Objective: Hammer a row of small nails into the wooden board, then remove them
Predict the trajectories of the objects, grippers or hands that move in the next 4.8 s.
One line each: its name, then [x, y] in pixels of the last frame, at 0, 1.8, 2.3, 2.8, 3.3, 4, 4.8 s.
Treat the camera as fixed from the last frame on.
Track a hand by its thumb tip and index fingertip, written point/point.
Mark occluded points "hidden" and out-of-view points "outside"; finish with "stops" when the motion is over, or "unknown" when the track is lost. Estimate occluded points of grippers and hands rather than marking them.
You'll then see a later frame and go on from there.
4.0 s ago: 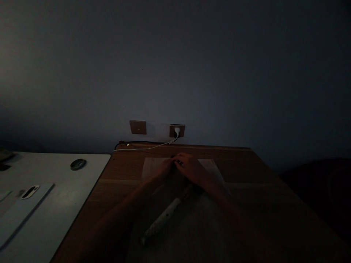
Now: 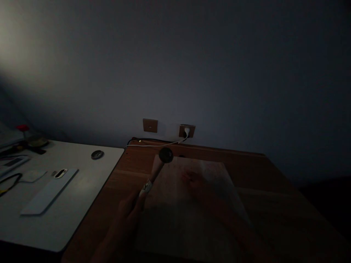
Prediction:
rubber mallet with white handle: hidden hidden hidden [152, 178] [153, 181] [162, 178] [156, 179]
right hand: [191, 183]/[181, 180] [170, 166]/[166, 159] [191, 167]/[184, 164] [178, 164]/[174, 163] [176, 167]/[172, 167] [180, 166]/[178, 155] [188, 169]/[182, 167]

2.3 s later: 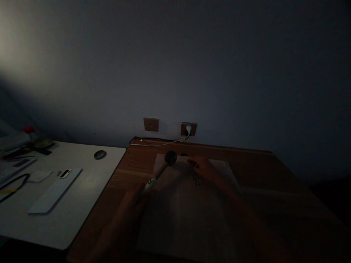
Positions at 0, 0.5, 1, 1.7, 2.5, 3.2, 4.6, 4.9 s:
rubber mallet with white handle: hidden [153, 178] [154, 181] [163, 178] [157, 178] [158, 180] [165, 176] [162, 177]
right hand: [193, 166]/[186, 163] [180, 163]/[175, 162] [178, 166]/[174, 166] [182, 165]/[180, 154] [190, 168]/[184, 166] [186, 168]/[180, 168] [193, 167]/[188, 165] [192, 166]/[186, 164]

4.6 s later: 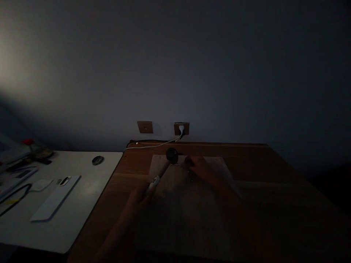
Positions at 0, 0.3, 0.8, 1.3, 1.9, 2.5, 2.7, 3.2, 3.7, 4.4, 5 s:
rubber mallet with white handle: [159, 176] [156, 177] [155, 179] [155, 179] [167, 175] [165, 175] [165, 177] [165, 177] [169, 177] [174, 175] [171, 176]
left hand: [155, 188]/[155, 189] [154, 189]/[154, 189] [153, 189]/[153, 192] [152, 190]/[153, 193] [163, 186]/[164, 187] [161, 186]/[161, 190] [162, 187]/[161, 190] [161, 188]/[161, 190] [164, 188]/[165, 191] [170, 186]/[169, 189] [166, 187]/[167, 187]
right hand: [188, 166]/[183, 164] [186, 165]/[181, 164] [185, 162]/[181, 160] [184, 165]/[179, 164] [192, 165]/[187, 158] [194, 168]/[187, 168] [196, 166]/[189, 165] [192, 166]/[185, 164] [187, 165]/[184, 159] [193, 175]/[188, 175] [200, 165]/[193, 163]

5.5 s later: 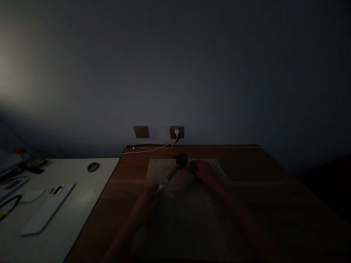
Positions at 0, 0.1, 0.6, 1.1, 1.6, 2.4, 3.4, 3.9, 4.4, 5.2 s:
rubber mallet with white handle: [168, 179] [171, 177] [178, 177] [173, 177] [176, 177] [173, 176] [184, 175] [184, 175] [180, 175] [181, 176]
left hand: [164, 190]/[164, 193] [166, 189]/[166, 193] [172, 187]/[171, 191] [170, 187]/[168, 191] [172, 187]/[171, 190] [169, 186]/[169, 190] [178, 184]/[177, 188] [181, 183]/[179, 188] [176, 184]/[175, 188] [178, 186]/[177, 191]
right hand: [194, 168]/[188, 167] [194, 168]/[188, 167] [204, 171]/[198, 167] [191, 183]/[182, 182] [204, 174]/[197, 167] [205, 169]/[197, 168] [202, 168]/[200, 163] [199, 183]/[192, 181] [206, 174]/[201, 172] [209, 169]/[205, 166]

